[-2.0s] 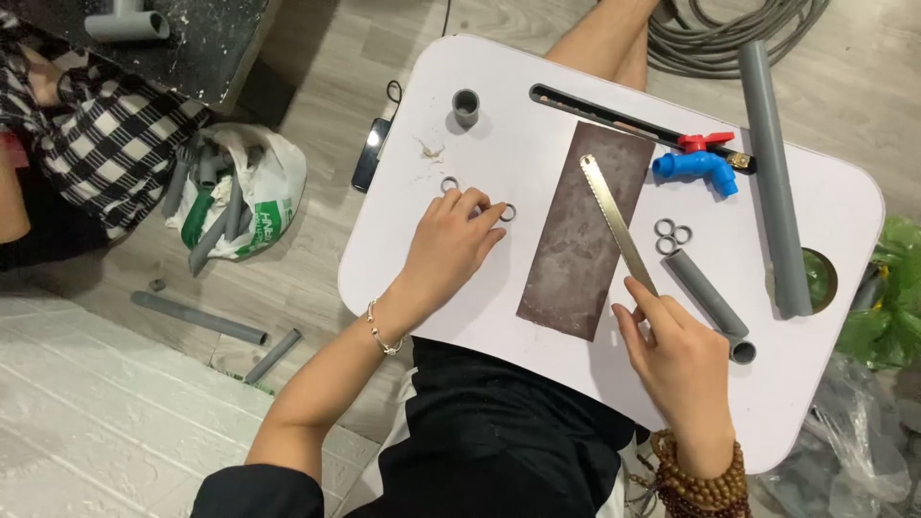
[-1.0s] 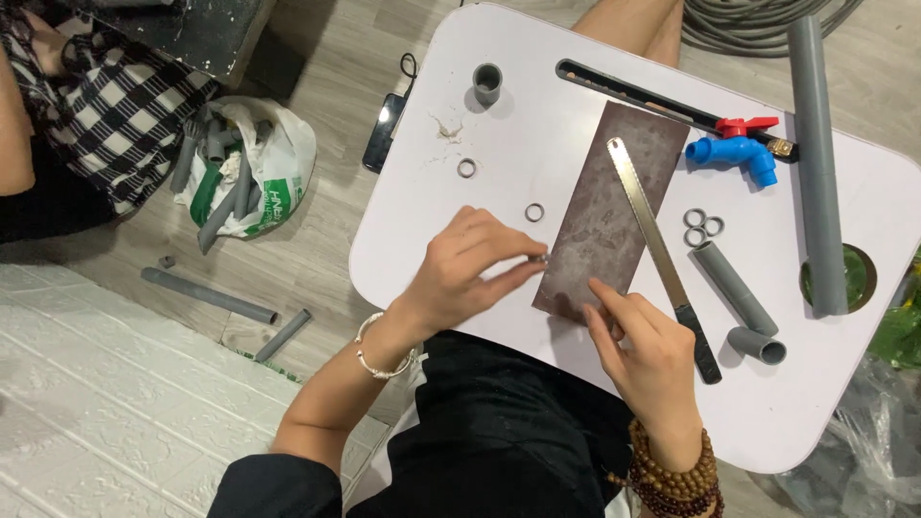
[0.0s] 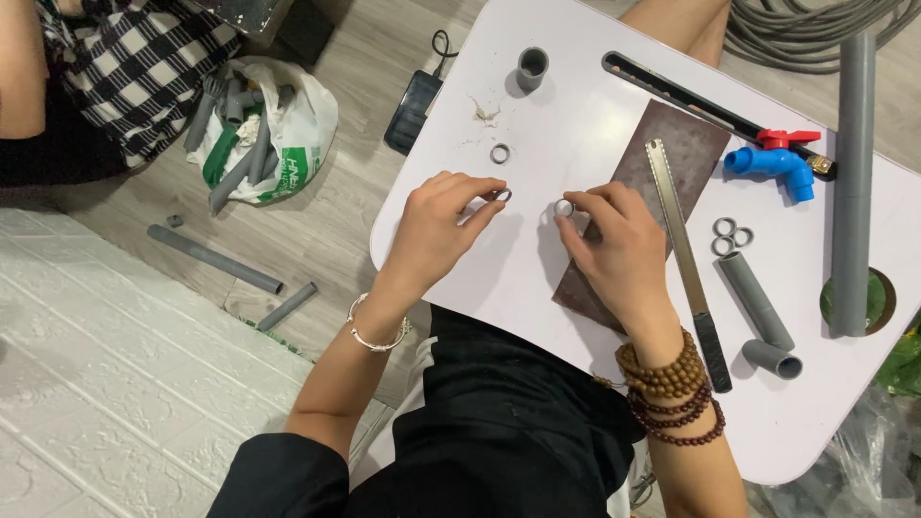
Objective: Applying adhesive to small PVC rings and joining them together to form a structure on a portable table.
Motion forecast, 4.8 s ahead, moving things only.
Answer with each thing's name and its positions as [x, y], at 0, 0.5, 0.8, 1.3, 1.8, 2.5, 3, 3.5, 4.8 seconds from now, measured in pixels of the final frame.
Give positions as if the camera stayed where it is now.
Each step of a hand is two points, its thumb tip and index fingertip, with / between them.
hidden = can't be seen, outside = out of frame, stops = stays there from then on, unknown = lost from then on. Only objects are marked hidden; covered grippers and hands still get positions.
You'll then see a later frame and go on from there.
small grey PVC ring: [499, 154] [499, 154] [499, 154] [499, 154] [499, 154] [503, 160] [505, 165] [727, 404] outside
small grey PVC ring: [564, 209] [657, 343] [695, 353] [719, 379] outside [860, 450] [723, 315] [748, 424] [822, 514]
left hand: [502, 203]/[504, 184] [492, 204]/[496, 191] [504, 191]/[501, 174] [623, 399]/[628, 364] outside [663, 336]/[694, 315] [504, 181]/[503, 170] [672, 420]/[717, 433] outside
right hand: [562, 216]/[568, 198] [654, 357]/[641, 315] [701, 367]/[698, 328] [717, 381]/[718, 347] outside [798, 403]/[915, 413] [689, 315]/[731, 267] [703, 394]/[756, 391] [766, 455]/[885, 502]

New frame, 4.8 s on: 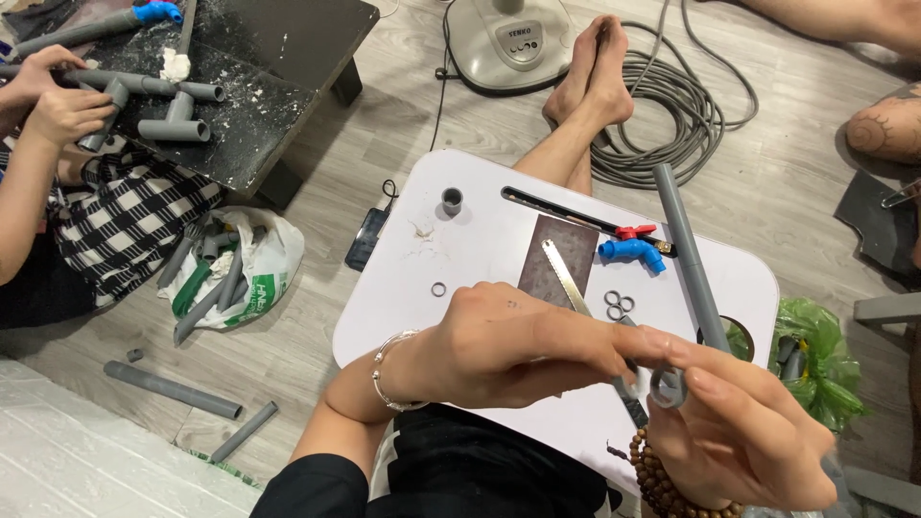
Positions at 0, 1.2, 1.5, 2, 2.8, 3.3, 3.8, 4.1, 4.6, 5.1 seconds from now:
small grey PVC ring: [648, 374] [620, 360] [622, 366] [638, 370] [646, 368] [638, 380] [646, 404] [658, 415] hidden hidden
small grey PVC ring: [668, 384] [681, 368] [654, 377] [653, 369] [664, 371] [663, 381] [665, 413] [670, 418] [774, 332] [580, 306]
left hand: [610, 387]/[611, 374] [604, 362]/[626, 337] [607, 374]/[621, 345] [619, 373]/[636, 354] [611, 376]/[648, 348] [616, 390]/[638, 369] [623, 412]/[637, 414] [623, 413]/[644, 414] [603, 337]/[620, 326] [561, 265]/[587, 241]
right hand: [647, 388]/[704, 374] [686, 390]/[697, 329] [645, 410]/[675, 362] [642, 401]/[679, 357] [660, 400]/[685, 361] [657, 395]/[680, 369] [664, 440]/[686, 392] [669, 445]/[688, 400] [752, 357]/[769, 321] [585, 331]/[586, 311]

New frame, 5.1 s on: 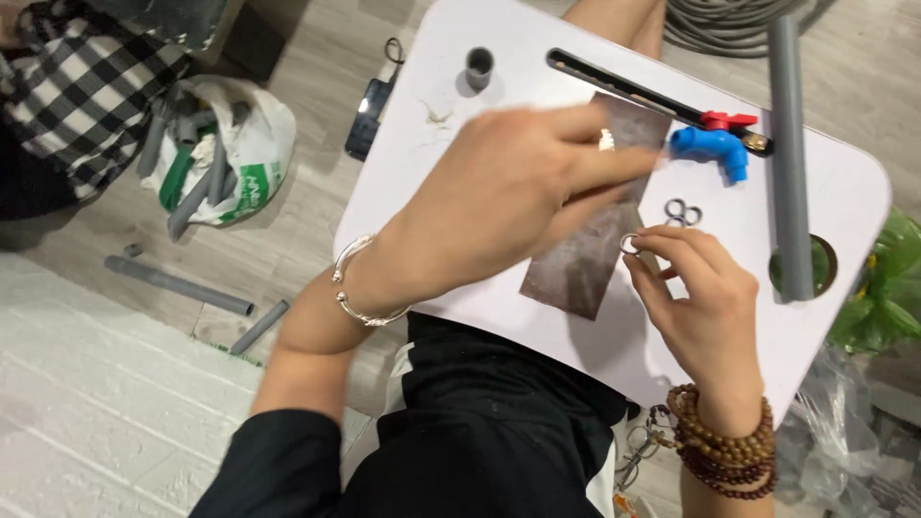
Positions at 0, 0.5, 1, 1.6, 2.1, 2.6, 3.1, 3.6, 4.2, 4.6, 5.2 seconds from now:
small grey PVC ring: [455, 199] [455, 199] [455, 199] [455, 199] [455, 199] [455, 199] [492, 239] [549, 303] [544, 157] [542, 88] [545, 105]
small grey PVC ring: [632, 243] [704, 271] [744, 345] [729, 403] [664, 232] [532, 160] [526, 165] stops
cluster of three joined grey PVC rings: [682, 214] [682, 214] [706, 220] [721, 372] [563, 225] [508, 270] [416, 238] [507, 284] [474, 239] [495, 272] [498, 262]
left hand: [616, 191]/[658, 160] [661, 206]/[647, 192] [688, 244]/[699, 225] [697, 402]/[721, 381] [574, 257]/[589, 215] [518, 287]/[524, 263] [436, 250]/[435, 229] [519, 317]/[524, 289] [497, 264]/[496, 224] [512, 286]/[518, 266] [513, 279]/[521, 254]
right hand: [629, 264]/[633, 241] [692, 284]/[731, 259] [721, 354]/[786, 356] [709, 426]/[774, 443] [654, 250]/[672, 218] [540, 171]/[535, 150] [467, 214]/[455, 195] [540, 309]/[567, 297] [565, 191]/[574, 159] [554, 101]/[557, 91] [556, 115]/[545, 105]

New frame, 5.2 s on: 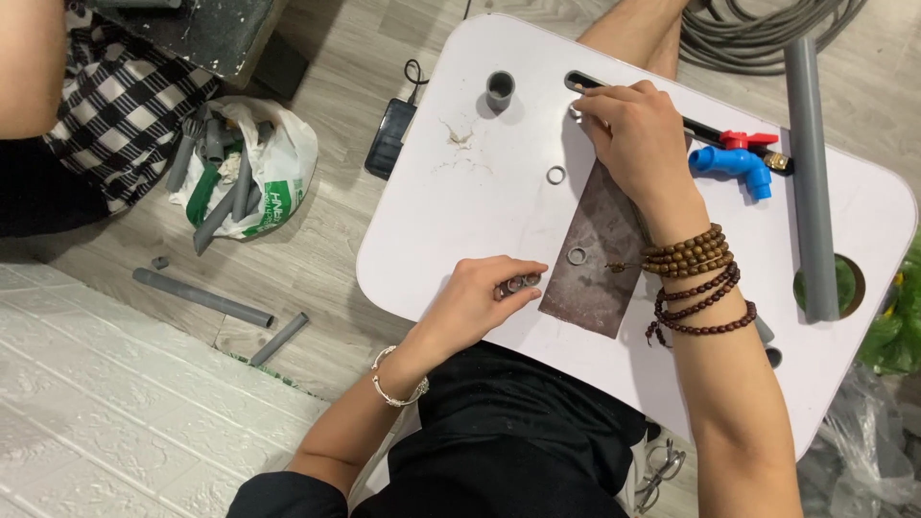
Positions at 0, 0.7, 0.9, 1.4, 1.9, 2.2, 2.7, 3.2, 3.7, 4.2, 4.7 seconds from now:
small grey PVC ring: [577, 256] [583, 273] [615, 330] [631, 362] [636, 396] [636, 412] [637, 416] [634, 402] [634, 408] [640, 411] [638, 417]
cluster of three joined grey PVC rings: [517, 283] [546, 294] [541, 290] [570, 333] [616, 396] [611, 405] [611, 398] [608, 390] [610, 390] [616, 396] [611, 400]
left hand: [533, 296]/[543, 269] [550, 306]/[561, 276] [549, 316]/[552, 267] [593, 359]/[604, 320] [617, 398]/[633, 382] [616, 406]/[629, 400] [607, 406]/[624, 389] [612, 397]/[621, 376] [610, 388]/[628, 373] [614, 393]/[627, 382] [608, 406]/[626, 392]
right hand: [588, 116]/[577, 104] [582, 285]/[585, 264] [603, 341]/[616, 311] [621, 363]/[649, 350] [621, 401]/[647, 394] [645, 424]/[655, 420] [643, 428]/[656, 426] [640, 421]/[663, 401] [648, 425]/[663, 408] [652, 431]/[669, 414] [655, 435]/[663, 418]

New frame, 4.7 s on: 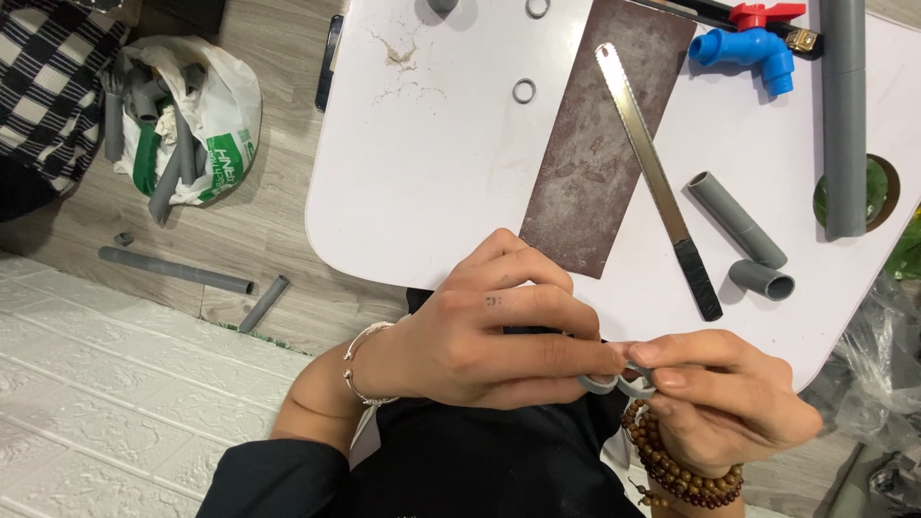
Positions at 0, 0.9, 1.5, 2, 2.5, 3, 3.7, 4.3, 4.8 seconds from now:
small grey PVC ring: [638, 381] [632, 383] [629, 373] [621, 365] [601, 224] [591, 217] hidden hidden hidden
cluster of three joined grey PVC rings: [597, 377] [597, 380] [594, 372] [590, 363] [532, 211] [577, 206] stops
left hand: [591, 388]/[613, 370] [592, 390]/[609, 370] [595, 387]/[609, 363] [590, 374]/[599, 352] [556, 223]/[566, 189] [570, 241]/[581, 180] [588, 228]/[603, 166] [598, 221]/[608, 150] [595, 223]/[610, 147]
right hand: [658, 400]/[669, 379] [655, 395]/[665, 377] [648, 389]/[664, 369] [649, 382]/[640, 347] [600, 232]/[600, 230] [591, 231]/[592, 207] [618, 213]/[617, 184] [616, 205]/[615, 189] [614, 200]/[615, 180]

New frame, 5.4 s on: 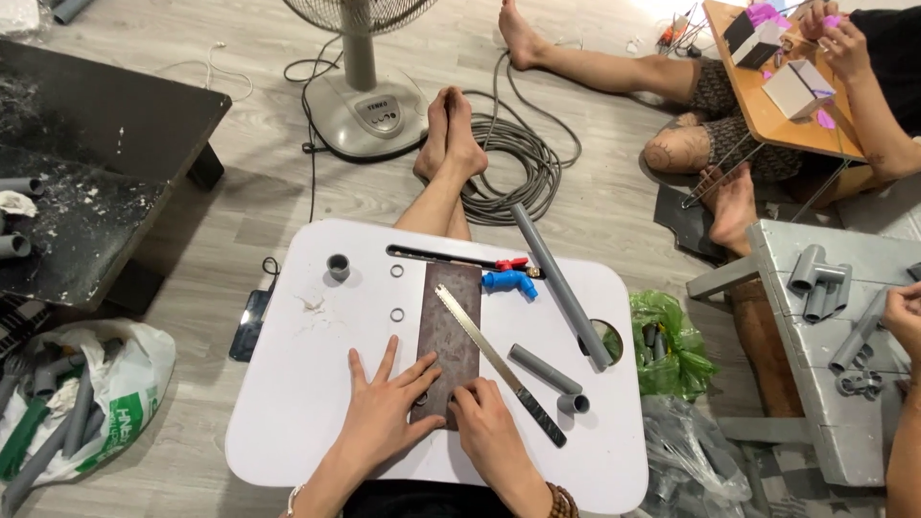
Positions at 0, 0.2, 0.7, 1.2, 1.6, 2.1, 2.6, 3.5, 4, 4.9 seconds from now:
small grey PVC ring: hidden hidden hidden hidden hidden hidden [442, 400] [444, 416] [446, 425] [463, 424]
left hand: [445, 424]/[438, 371] [442, 427]/[438, 370] [449, 430]/[437, 365] [450, 429]/[439, 364] [452, 430]/[439, 365] [446, 428]/[438, 365] [441, 442]/[431, 379] [442, 442]/[431, 375] [445, 453]/[432, 383] [455, 444]/[442, 379]
right hand: [453, 410]/[450, 397] [443, 398]/[441, 383] [451, 411]/[450, 397] [455, 411]/[453, 394] [460, 411]/[458, 395] [451, 401]/[449, 387] [440, 402]/[441, 394] [445, 418]/[443, 410] [449, 432]/[444, 415] [464, 437]/[462, 417]

